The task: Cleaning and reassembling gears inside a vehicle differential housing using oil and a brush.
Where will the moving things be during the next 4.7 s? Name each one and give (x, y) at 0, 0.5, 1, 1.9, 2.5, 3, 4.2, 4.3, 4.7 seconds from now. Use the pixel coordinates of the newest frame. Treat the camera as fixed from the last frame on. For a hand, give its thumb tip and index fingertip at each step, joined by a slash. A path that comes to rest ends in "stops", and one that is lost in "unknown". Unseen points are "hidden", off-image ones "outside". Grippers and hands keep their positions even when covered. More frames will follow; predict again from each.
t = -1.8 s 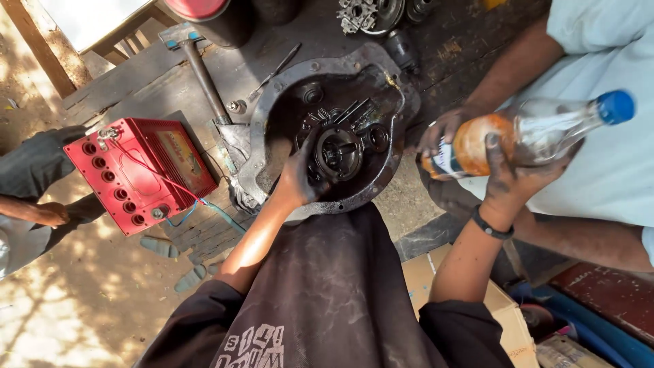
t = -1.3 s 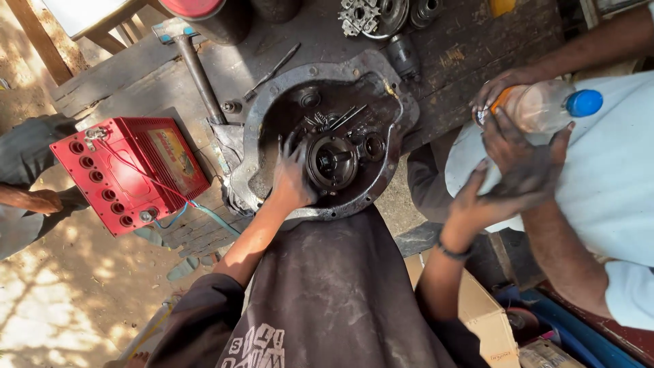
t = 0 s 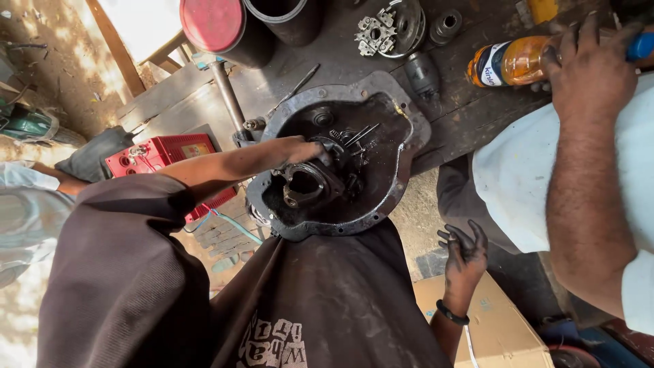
black metal gear housing with two round openings: (315, 174) (305, 178) (307, 182) (294, 229) (265, 244) (301, 231) (270, 170) (274, 168) (233, 157)
thin greasy toothbrush: (294, 89) (294, 89) (294, 89) (294, 89) (294, 89) (294, 89) (294, 89) (294, 89) (271, 107)
left hand: (322, 156)/(314, 157) (315, 154)/(319, 168) (319, 165)/(301, 163) (226, 230)/(271, 178) (247, 268)/(259, 205) (260, 270)/(282, 193) (267, 222)/(235, 151) (271, 223)/(240, 153) (236, 215)/(214, 150)
right hand: (452, 237)/(470, 219) (454, 228)/(474, 212) (447, 230)/(465, 211) (349, 240)/(360, 201) (305, 286)/(312, 239) (370, 270)/(377, 246) (411, 196)/(388, 206) (426, 202)/(432, 171) (451, 154)/(449, 140)

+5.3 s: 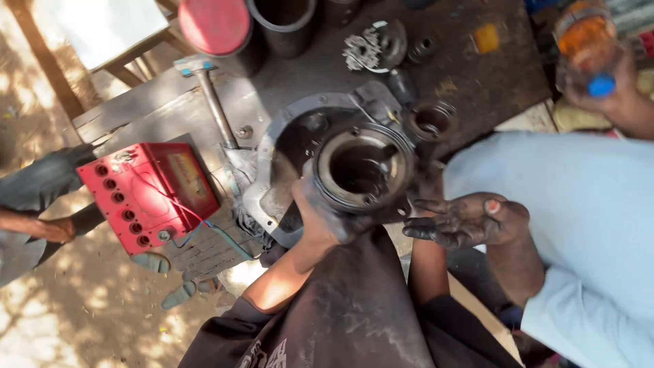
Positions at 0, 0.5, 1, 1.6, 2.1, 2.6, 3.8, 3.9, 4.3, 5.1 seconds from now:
black metal gear housing with two round openings: (370, 164) (342, 170) (324, 160) (328, 165) (318, 176) (323, 165) (323, 165) (324, 167) (326, 161) (324, 161)
thin greasy toothbrush: (337, 179) (371, 242) (357, 249) (359, 240) (347, 237) (352, 217) (346, 195) (344, 200) (359, 190) (349, 194)
left hand: (379, 212)/(348, 149) (348, 210)/(326, 182) (342, 188)/(313, 166) (320, 202)/(304, 178) (302, 236)/(284, 195) (315, 202)/(315, 184) stops
right hand: (416, 171)/(411, 166) (384, 283)/(382, 282) (369, 297)/(373, 292) (376, 277)/(373, 262) (344, 276)/(347, 264) (341, 263)/(349, 262) (342, 231)/(347, 232) (342, 234)/(347, 235) (345, 229)/(347, 231) (339, 229)/(345, 226)

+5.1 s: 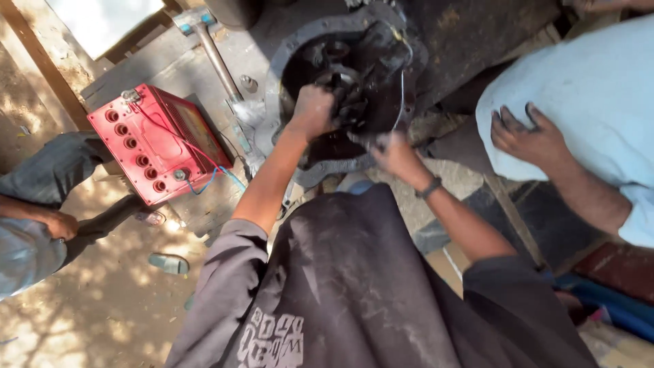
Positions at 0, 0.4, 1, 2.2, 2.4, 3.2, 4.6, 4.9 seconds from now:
thin greasy toothbrush: (368, 141) (373, 136) (368, 133) (412, 136) (412, 134) (393, 126) (359, 139) (362, 128)
left hand: (344, 115)/(339, 100) (341, 116)/(341, 100) (341, 115)/(336, 101) (338, 144)/(331, 136) (339, 146)/(332, 138) (337, 138)/(333, 128) (331, 128)/(323, 127) (330, 130)/(320, 127)
right hand: (374, 146)/(378, 143) (371, 143)/(373, 143) (370, 141)/(376, 142) (436, 144)/(429, 140) (437, 142)/(430, 139) (414, 130)/(408, 126) (365, 138)/(371, 137) (367, 132)/(369, 128)

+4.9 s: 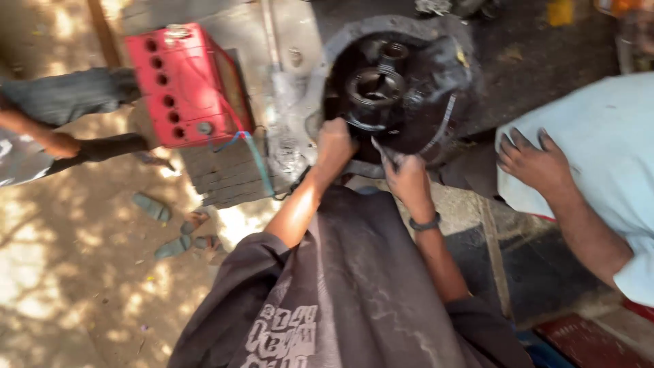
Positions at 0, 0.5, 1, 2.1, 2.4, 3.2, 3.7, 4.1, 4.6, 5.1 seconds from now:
thin greasy toothbrush: (383, 152) (383, 157) (379, 150) (385, 148) (394, 151) (393, 142) (392, 142) (385, 145) (384, 151) (382, 145)
right hand: (386, 159)/(390, 155) (389, 160)/(395, 168) (385, 156)/(386, 154) (392, 152)/(398, 157) (394, 155)/(399, 161) (394, 150)/(397, 155) (392, 151)/(397, 156) (387, 151)/(396, 154) (392, 161)/(398, 160) (393, 170)/(394, 164)

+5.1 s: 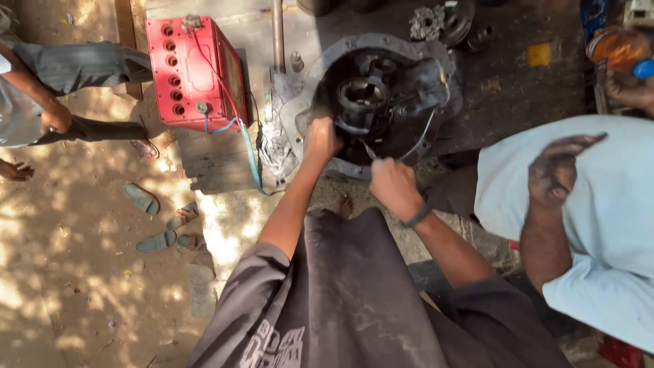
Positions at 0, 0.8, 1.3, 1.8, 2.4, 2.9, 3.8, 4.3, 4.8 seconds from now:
black metal gear housing with two round openings: (364, 99) (364, 99) (364, 99) (364, 99) (364, 99) (364, 99) (364, 99) (364, 99) (399, 108)
thin greasy toothbrush: (370, 152) (373, 157) (386, 151) (387, 141) (371, 146) (390, 147) (374, 154) (439, 192) (450, 190)
left hand: (338, 137)/(333, 131) (344, 145)/(332, 136) (353, 136)/(330, 136) (345, 145)/(340, 138) (357, 156)/(348, 135) (355, 156)/(347, 144) (350, 156)/(342, 148) (352, 153)/(347, 142) (393, 145)/(401, 111)
right hand: (378, 177)/(380, 172) (377, 176)/(383, 173) (403, 174)/(402, 160) (401, 161)/(398, 146) (394, 167)/(395, 157) (404, 168)/(405, 157) (392, 176)/(396, 166) (440, 214)/(446, 206) (455, 215)/(460, 209)

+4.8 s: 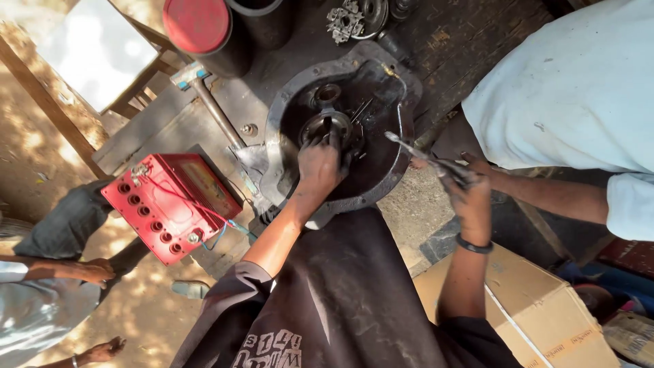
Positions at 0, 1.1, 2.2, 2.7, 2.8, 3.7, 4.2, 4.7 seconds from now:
black metal gear housing with two round openings: (328, 128) (354, 134) (347, 149) (356, 141) stops
thin greasy toothbrush: (421, 154) (398, 141) (452, 224) (445, 225) (442, 224) (451, 226) (458, 247) (433, 224)
left hand: (347, 155)/(333, 126) (317, 133)/(325, 144) (322, 149)/(314, 152) (313, 157)/(318, 158) (313, 166)/(311, 159) (331, 172)/(322, 162) (327, 168)/(314, 160) (325, 174)/(306, 160)
right hand: (440, 171)/(440, 164) (421, 151)/(417, 146) (470, 238)/(460, 231) (464, 241)/(456, 234) (461, 241)/(455, 234) (466, 232)/(455, 237) (337, 152)/(338, 141) (339, 135)/(336, 133)

